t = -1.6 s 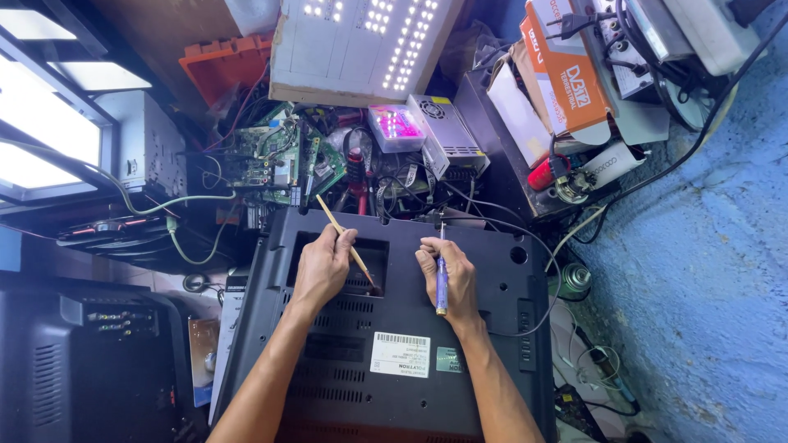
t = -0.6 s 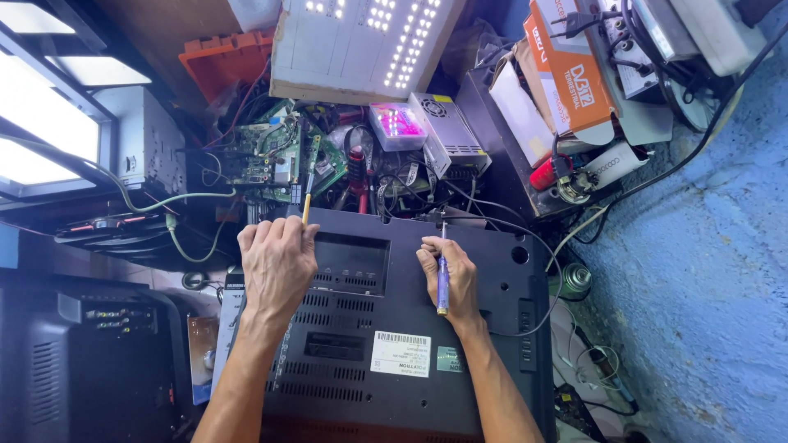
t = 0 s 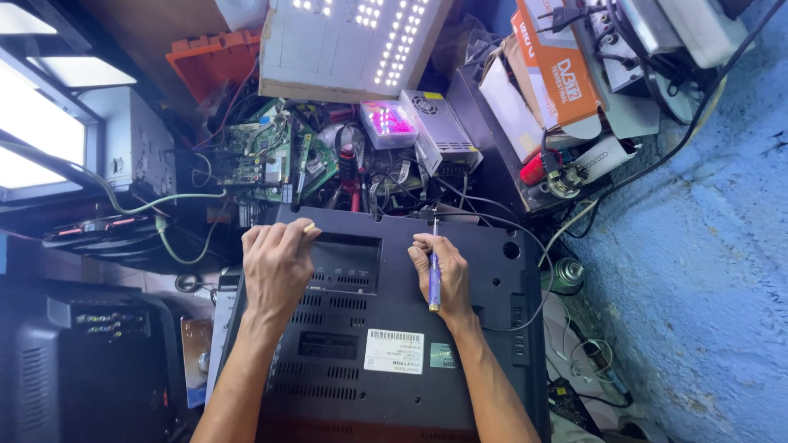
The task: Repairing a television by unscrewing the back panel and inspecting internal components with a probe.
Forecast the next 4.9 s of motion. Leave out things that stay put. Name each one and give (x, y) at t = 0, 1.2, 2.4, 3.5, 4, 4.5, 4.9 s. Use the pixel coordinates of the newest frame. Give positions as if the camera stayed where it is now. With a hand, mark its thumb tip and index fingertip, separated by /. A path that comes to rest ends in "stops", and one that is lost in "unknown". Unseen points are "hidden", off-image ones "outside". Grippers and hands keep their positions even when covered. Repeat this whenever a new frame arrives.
wooden-handled paintbrush: (305, 231) (337, 260) (344, 256) (252, 358) (320, 354) (339, 322) (347, 290)
left hand: (316, 226)/(309, 229) (346, 255)/(348, 255) (357, 250)/(363, 253) (272, 350)/(272, 345) (343, 348)/(338, 353) (359, 325)/(345, 331) (366, 289)/(353, 289)

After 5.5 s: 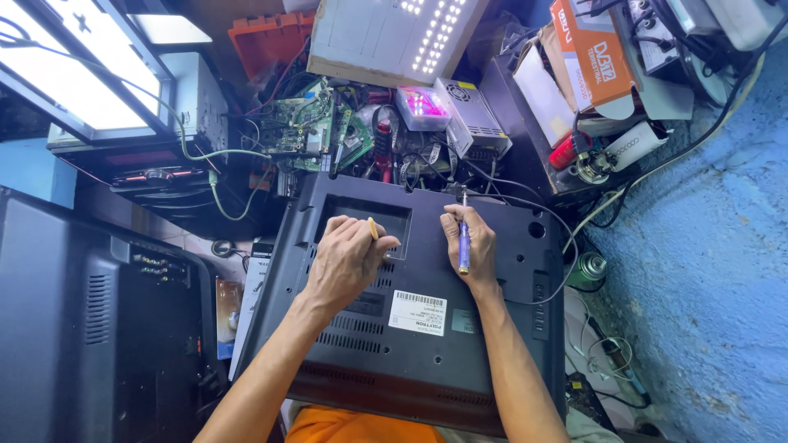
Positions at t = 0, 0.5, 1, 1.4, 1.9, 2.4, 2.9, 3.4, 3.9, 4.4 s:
wooden-handled paintbrush: (376, 236) (367, 231) (360, 235) (376, 238) (373, 249) (369, 257) (339, 259) (331, 249) (314, 247) (304, 244)
left hand: (397, 241)/(383, 242) (389, 236)/(375, 239) (378, 239)/(365, 241) (396, 241)/(382, 242) (399, 247)/(386, 243) (391, 258)/(379, 262) (366, 253)/(355, 253) (352, 250)/(339, 252) (335, 246)/(322, 251) (323, 234)/(323, 245)

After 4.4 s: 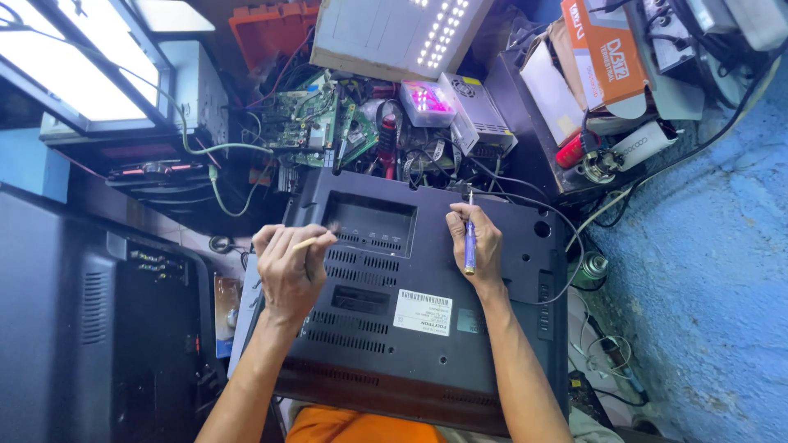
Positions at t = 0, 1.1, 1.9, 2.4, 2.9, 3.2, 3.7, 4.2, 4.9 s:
wooden-handled paintbrush: (310, 241) (312, 254) (357, 272) (339, 266) (314, 261) (361, 285) (465, 294) (449, 271) (583, 314)
purple test pen screwdriver: (470, 236) (472, 235) (474, 235) (475, 237) (474, 235) (504, 235) (517, 248) (501, 237) (447, 240)
left hand: (330, 232)/(330, 242) (324, 248)/(315, 273) (376, 275)/(356, 299) (356, 272)/(336, 294) (331, 266)/(311, 288) (370, 276)/(374, 290) (482, 297)/(472, 303) (466, 270)/(459, 279) (588, 308)/(583, 304)
right hand: (450, 212)/(451, 210) (451, 213)/(452, 210) (453, 213)/(454, 211) (454, 213)/(453, 211) (451, 213)/(452, 211) (479, 209)/(473, 209) (497, 223)/(497, 219) (488, 212)/(490, 212) (434, 219)/(438, 210)

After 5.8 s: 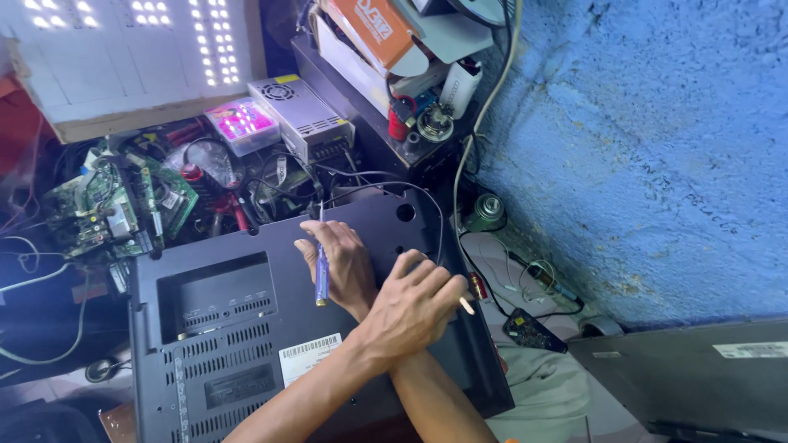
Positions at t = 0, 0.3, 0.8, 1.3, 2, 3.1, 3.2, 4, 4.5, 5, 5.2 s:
wooden-handled paintbrush: (464, 303) (452, 302) (235, 201) (215, 214) (239, 216) (240, 215) (234, 216) (288, 208) (292, 209) (313, 219) (322, 219)
purple test pen screwdriver: (321, 261) (322, 259) (340, 250) (337, 258) (333, 267) (334, 262) (335, 261) (356, 254) (356, 255) (364, 253) (371, 253)
left hand: (465, 296)/(456, 291) (468, 298)/(456, 289) (235, 192)/(243, 191) (190, 193)/(215, 210) (215, 192)/(237, 206) (224, 194)/(240, 206) (213, 194)/(231, 204) (261, 205)/(276, 202) (266, 206)/(281, 203) (285, 213)/(303, 211) (290, 214)/(309, 212)
right hand: (297, 241)/(302, 228) (295, 241)/(300, 228) (317, 227)/(316, 216) (308, 235)/(310, 242) (300, 241)/(307, 244) (304, 236)/(308, 235) (307, 234)/(310, 239) (333, 221)/(329, 218) (333, 222)/(328, 219) (341, 217)/(335, 220) (352, 216)/(342, 216)

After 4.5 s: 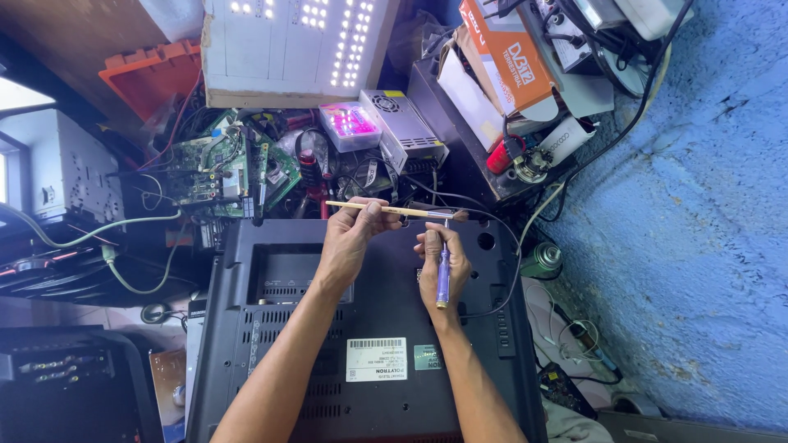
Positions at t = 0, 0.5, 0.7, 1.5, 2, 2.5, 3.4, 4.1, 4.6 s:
wooden-handled paintbrush: (396, 210) (418, 224) (423, 226) (424, 227) (429, 241) (377, 211) (377, 215) (384, 204) (433, 156)
purple test pen screwdriver: (443, 267) (452, 267) (458, 268) (461, 268) (466, 268) (443, 264) (442, 262) (447, 261) (465, 240)
left hand: (377, 201)/(387, 202) (397, 212)/(409, 214) (400, 214)/(414, 216) (404, 222)/(414, 217) (404, 253)/(415, 246) (414, 232)/(414, 226) (416, 231)/(417, 225) (404, 217)/(406, 213) (447, 167)/(441, 164)
right hand: (430, 231)/(424, 227) (441, 228)/(431, 230) (450, 229)/(438, 228) (455, 229)/(441, 227) (452, 231)/(441, 242) (422, 233)/(424, 226) (424, 232)/(426, 225) (435, 230)/(434, 224) (449, 214)/(450, 204)

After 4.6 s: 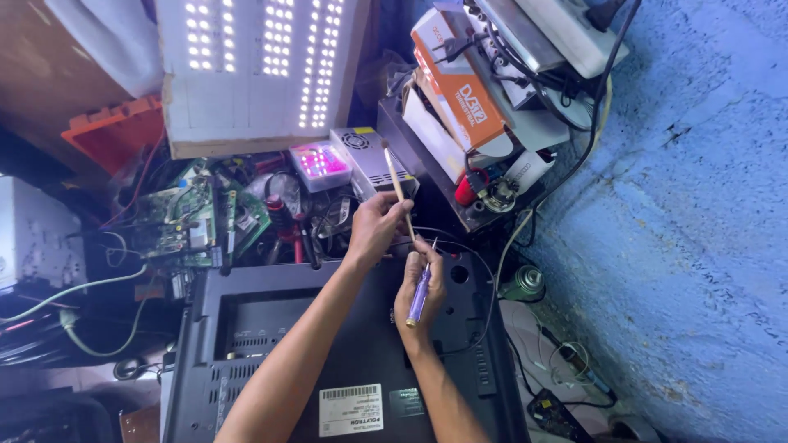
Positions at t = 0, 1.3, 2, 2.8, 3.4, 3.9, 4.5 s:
wooden-handled paintbrush: (399, 192) (424, 155) hidden hidden hidden hidden hidden
purple test pen screwdriver: (422, 285) (427, 283) (411, 296) (315, 326) (303, 327) (290, 356) (290, 356)
red and black screwdriver: (282, 220) (282, 220) (282, 220) (233, 254) (157, 306) (220, 338) (226, 336)
left hand: (413, 203)/(408, 199) (438, 165)/(426, 157) (357, 210)/(346, 200) (290, 205)/(262, 176) (164, 288)/(95, 259) (220, 348)/(161, 320) (229, 356)/(175, 317)
right hand: (416, 252)/(417, 241) (424, 256)/(428, 243) (419, 267)/(404, 242) (326, 349)/(347, 299) (331, 316)/(341, 295) (264, 369)/(275, 373) (263, 365)/(279, 372)

